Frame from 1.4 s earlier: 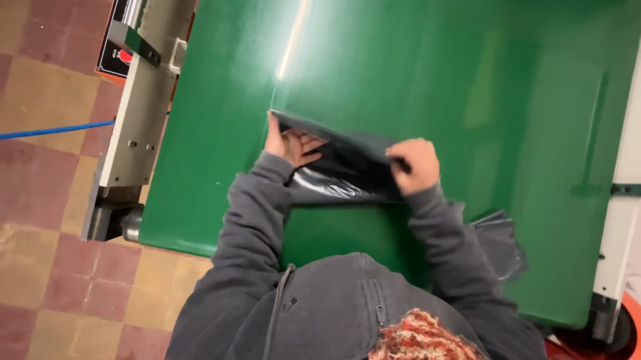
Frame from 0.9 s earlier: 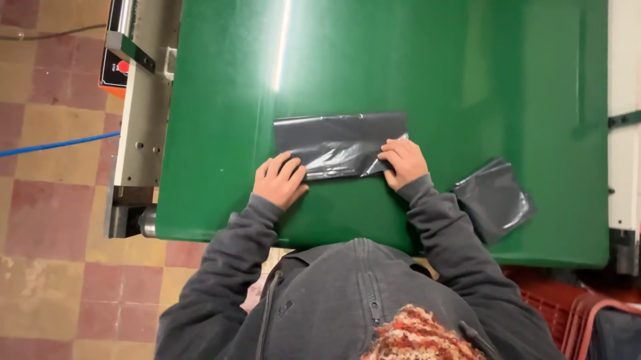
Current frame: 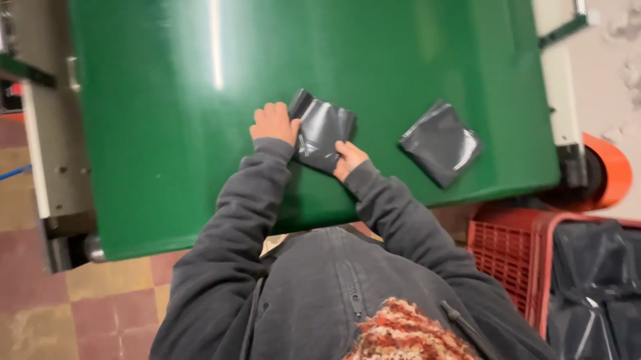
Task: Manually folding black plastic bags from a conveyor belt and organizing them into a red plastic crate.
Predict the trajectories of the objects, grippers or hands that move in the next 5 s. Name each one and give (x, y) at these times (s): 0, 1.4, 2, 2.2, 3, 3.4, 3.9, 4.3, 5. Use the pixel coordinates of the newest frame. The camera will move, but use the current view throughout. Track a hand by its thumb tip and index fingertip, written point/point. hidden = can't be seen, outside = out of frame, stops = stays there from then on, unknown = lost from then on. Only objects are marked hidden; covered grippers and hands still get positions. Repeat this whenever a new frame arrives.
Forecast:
black plastic bag: (322, 132) (624, 234) outside outside outside outside outside hidden hidden
black plastic bag: (441, 144) outside outside (590, 342) hidden hidden hidden hidden hidden
black plastic bag: hidden hidden hidden hidden outside outside (626, 150) outside (563, 61)
left hand: (304, 123)/(285, 114) (597, 227)/(632, 221) outside outside (519, 237)/(522, 220) (479, 233)/(488, 205) (487, 235)/(484, 204) (501, 263)/(505, 253) (417, 29)/(400, 24)
right hand: (339, 141)/(332, 140) (619, 237)/outside outside outside outside (544, 157)/(559, 144) (536, 164)/(559, 157) (633, 200)/outside (550, 8)/outside

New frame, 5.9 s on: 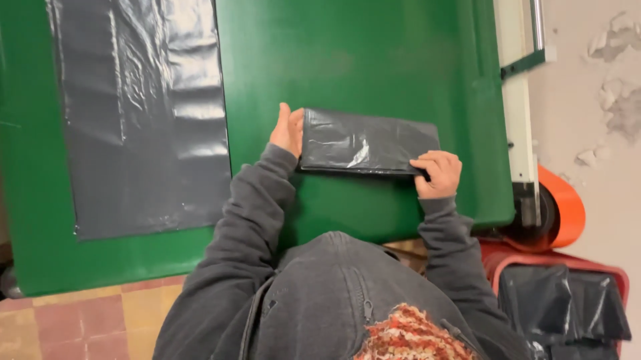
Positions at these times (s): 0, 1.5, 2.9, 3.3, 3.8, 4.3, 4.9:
black plastic bag: (369, 143) (392, 175) (330, 217) stops
black plastic bag: (142, 105) (142, 105) (239, 149) (260, 144) (257, 149) (269, 174) (282, 170)
left hand: (281, 106)/(311, 108) (376, 139)/(359, 133) (165, 294)/(162, 279) (120, 126)/(113, 118) (174, 156)/(176, 146) (152, 196)/(151, 175) (230, 224)/(231, 223)
right hand: (421, 171)/(415, 162) (413, 186)/(416, 184) (272, 233)/(268, 228) (250, 111)/(253, 95) (248, 103)/(246, 86) (283, 208)/(272, 204) (245, 248)/(230, 239)

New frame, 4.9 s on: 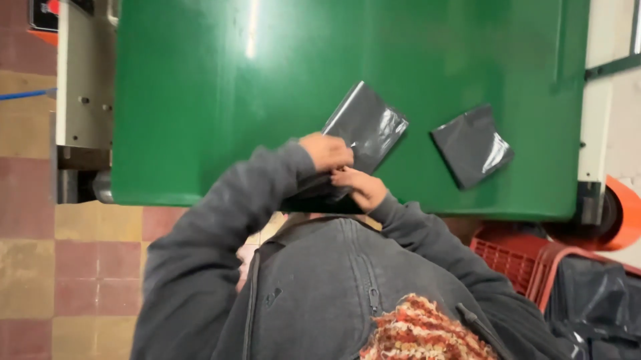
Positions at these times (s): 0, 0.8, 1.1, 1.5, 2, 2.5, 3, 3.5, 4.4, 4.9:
black plastic bag: (472, 146) (472, 146) (478, 143) (486, 140) outside outside outside hidden hidden hidden
black plastic bag: (356, 135) (376, 138) (477, 127) (471, 134) (596, 278) outside outside outside outside outside
black plastic bag: hidden hidden hidden hidden hidden hidden hidden (370, 99) (370, 99) (400, 91)
left hand: (345, 160)/(341, 161) (369, 118)/(357, 107) (465, 104)/(450, 93) (465, 114)/(446, 99) (609, 276)/(637, 255) outside outside outside outside (412, 209)/(417, 180)
right hand: (350, 188)/(339, 177) (387, 153)/(393, 146) (483, 136)/(516, 116) (476, 138)/(504, 124) (580, 284)/(608, 270) outside outside outside outside (518, 206)/(528, 195)

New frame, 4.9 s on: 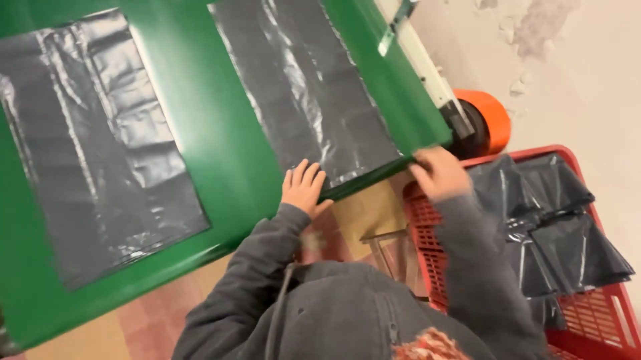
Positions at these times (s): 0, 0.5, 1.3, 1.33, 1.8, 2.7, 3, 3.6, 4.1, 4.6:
black plastic bag: (303, 85) (318, 77) (311, 88) (308, 89) (304, 99) (313, 95) (328, 109) (349, 118) (330, 108) (331, 117)
black plastic bag: (98, 148) (98, 148) (98, 148) (98, 148) (98, 148) (98, 148) (98, 148) (98, 148) (98, 148) (121, 108)
left hand: (332, 200)/(326, 171) (329, 188)/(319, 155) (235, 32)/(229, 28) (237, 32)/(230, 30) (270, 65)/(268, 62) (281, 130)/(273, 109) (307, 152)/(304, 149) (325, 102)/(313, 100) (255, 160)/(232, 135) (204, 225)/(171, 206)
right hand: (421, 165)/(427, 152) (386, 120)/(400, 117) outside/(345, 26) (358, 2)/(346, 27) (328, 38)/(334, 24) (356, 111)/(350, 98) (314, 157)/(301, 135) (365, 129)/(367, 125) (308, 122)/(306, 95) (201, 200)/(182, 178)

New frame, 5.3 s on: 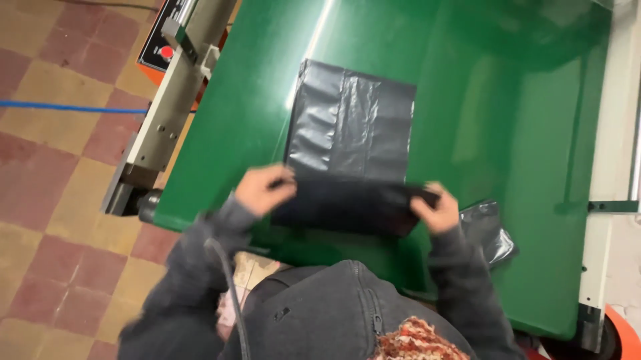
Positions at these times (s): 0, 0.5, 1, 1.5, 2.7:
black plastic bag: (349, 155) (345, 159) (343, 154) (348, 178) (479, 247)
left hand: (292, 190)/(291, 180) (309, 96)/(301, 86) (280, 99)/(320, 116) (307, 203)/(308, 192) (494, 236)/(481, 218)
right hand: (411, 203)/(414, 194) (381, 112)/(392, 95) (393, 143)/(392, 134) (360, 218)/(358, 192) (516, 260)/(547, 262)

